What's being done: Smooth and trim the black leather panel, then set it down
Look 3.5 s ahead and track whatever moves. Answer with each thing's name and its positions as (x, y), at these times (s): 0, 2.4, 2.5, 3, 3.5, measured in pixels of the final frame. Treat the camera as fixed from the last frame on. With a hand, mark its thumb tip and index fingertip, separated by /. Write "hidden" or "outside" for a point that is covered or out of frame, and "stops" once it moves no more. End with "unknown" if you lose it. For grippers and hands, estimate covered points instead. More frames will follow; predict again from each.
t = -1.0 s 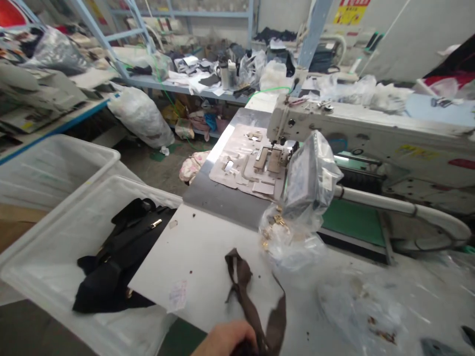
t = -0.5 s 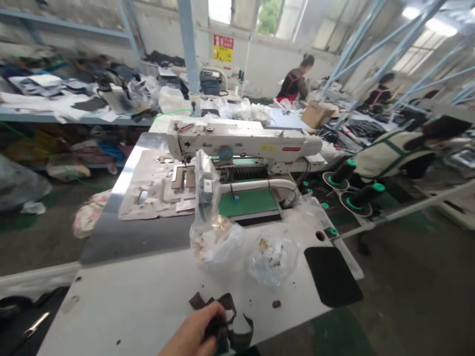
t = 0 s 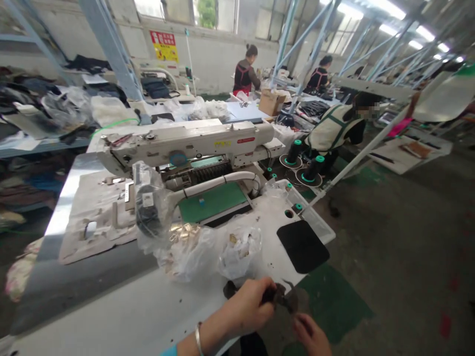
black leather panel: (303, 245) (329, 271) (327, 270) (338, 272) (348, 273)
brown fabric strip: (276, 295) (263, 229) stops
small red-handled blade: hidden (289, 255) (286, 256) (280, 261) (280, 264)
left hand: (268, 309)/(278, 304) (310, 259)/(303, 251) (306, 259)/(299, 251) (299, 264)/(293, 255) (300, 264)/(296, 255)

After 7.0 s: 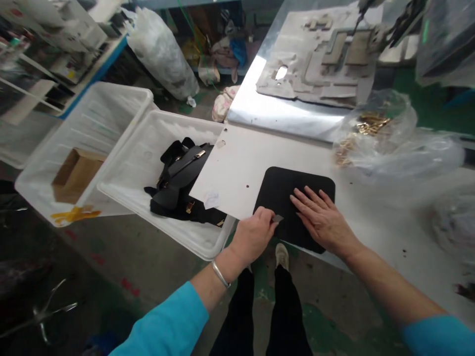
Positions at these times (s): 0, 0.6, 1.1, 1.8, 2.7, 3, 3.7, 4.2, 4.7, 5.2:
narrow black leather strap: hidden hidden hidden hidden (291, 203) (291, 203) (291, 203) (291, 203) (295, 202) (308, 209)
small red-handled blade: (276, 219) (280, 224) (281, 224) (281, 224) (280, 226) (280, 229) hidden hidden (248, 238) (270, 244)
left hand: (274, 224)/(272, 220) (279, 230)/(281, 224) (280, 229)/(280, 220) (279, 229)/(277, 222) (278, 229)/(275, 226) (277, 232)/(274, 230) (277, 238)/(276, 236) (279, 276)/(275, 275) (262, 246)/(255, 237) unknown
right hand: (300, 215)/(290, 198) (297, 219)/(289, 201) (293, 219)/(286, 201) (292, 218)/(287, 200) (293, 219)/(284, 201) (293, 218)/(283, 201) (293, 219)/(283, 202) (293, 218)/(291, 195) (287, 229)/(301, 218) (311, 233)/(308, 223)

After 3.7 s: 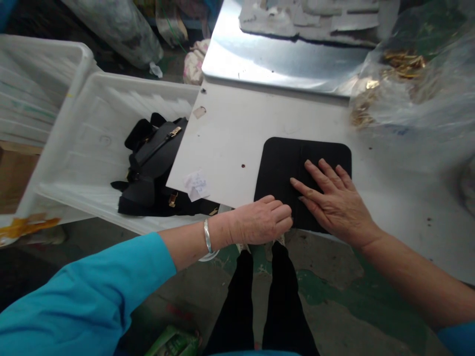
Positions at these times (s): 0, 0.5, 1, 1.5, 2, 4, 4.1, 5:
black leather panel: (303, 184) (303, 184) (303, 184) (303, 184) (303, 184) (303, 184) (303, 184) (282, 256)
narrow black leather strap: (304, 182) (304, 182) (309, 179) (337, 187) (423, 215) (385, 229) (375, 231) (349, 333)
small red-handled blade: hidden hidden (253, 233) (287, 240) (350, 253) (273, 242) hidden hidden
left hand: (287, 226)/(284, 223) (295, 271)/(289, 269) (273, 242)/(261, 230) unknown
right hand: (303, 200)/(291, 181) (303, 199)/(301, 171) (299, 213)/(315, 198) (342, 218)/(328, 203) outside/(388, 219) (388, 269)/(374, 263) (377, 271)/(367, 260) (352, 336)/(336, 319)

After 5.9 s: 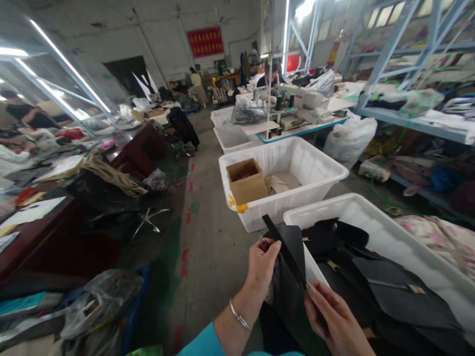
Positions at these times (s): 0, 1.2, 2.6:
black leather panel: (288, 275) (313, 174) (405, 168)
narrow black leather strap: (286, 253) (314, 157) (430, 156)
small red-handled blade: (264, 244) (307, 150) (434, 148)
left hand: (281, 239)/(274, 246) (318, 150)/(311, 156) (448, 148)/(430, 157)
right hand: (308, 283)/(303, 291) (315, 158)/(307, 173) (429, 156)/(405, 160)

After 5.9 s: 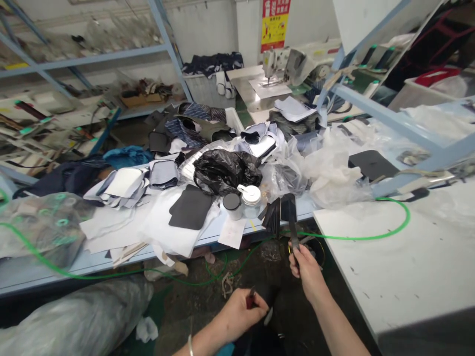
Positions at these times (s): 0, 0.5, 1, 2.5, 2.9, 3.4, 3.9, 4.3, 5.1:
black leather panel: (260, 321) (265, 291) (271, 282) (252, 278) (244, 283) (257, 292) (274, 316) (287, 344) (382, 348)
narrow black leather strap: (294, 235) (278, 214) (276, 222) (267, 213) stops
small red-handled blade: (251, 298) (246, 292) (251, 281) (232, 273) (216, 261) (201, 259) (213, 275) (235, 286) (305, 254)
left hand: (268, 313)/(266, 315) (255, 302)/(261, 300) (261, 288)/(267, 287) (247, 274)/(245, 268) (232, 258)/(230, 254) (215, 253)/(218, 256) (230, 291)/(239, 278) (260, 314)/(258, 290) (345, 300)/(344, 293)
right hand: (292, 245)/(289, 245) (276, 217)/(279, 215) (279, 223)/(275, 228) (267, 216)/(272, 207) (264, 235)/(252, 246) (270, 261)/(267, 253) (299, 292)/(295, 273) (323, 342)/(315, 310) (435, 354)/(406, 315)

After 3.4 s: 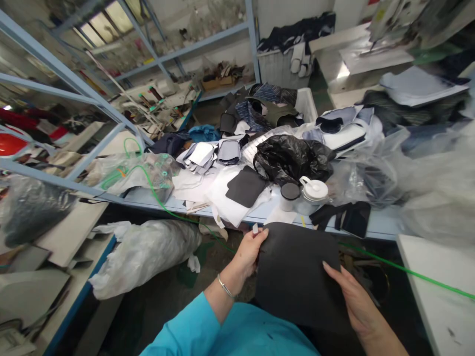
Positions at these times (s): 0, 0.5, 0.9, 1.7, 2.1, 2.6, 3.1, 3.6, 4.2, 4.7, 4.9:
black leather panel: (303, 282) (320, 311) (330, 343) outside outside outside outside outside outside outside outside
small red-handled blade: (256, 230) (266, 248) (286, 266) (385, 275) (472, 283) outside outside outside outside outside outside
left hand: (271, 231)/(269, 235) (281, 267)/(290, 261) (310, 302)/(308, 281) (445, 353)/(442, 346) outside outside outside outside outside outside outside
right hand: (324, 262)/(319, 253) (359, 307)/(353, 288) outside/(373, 336) outside outside outside outside outside outside outside outside

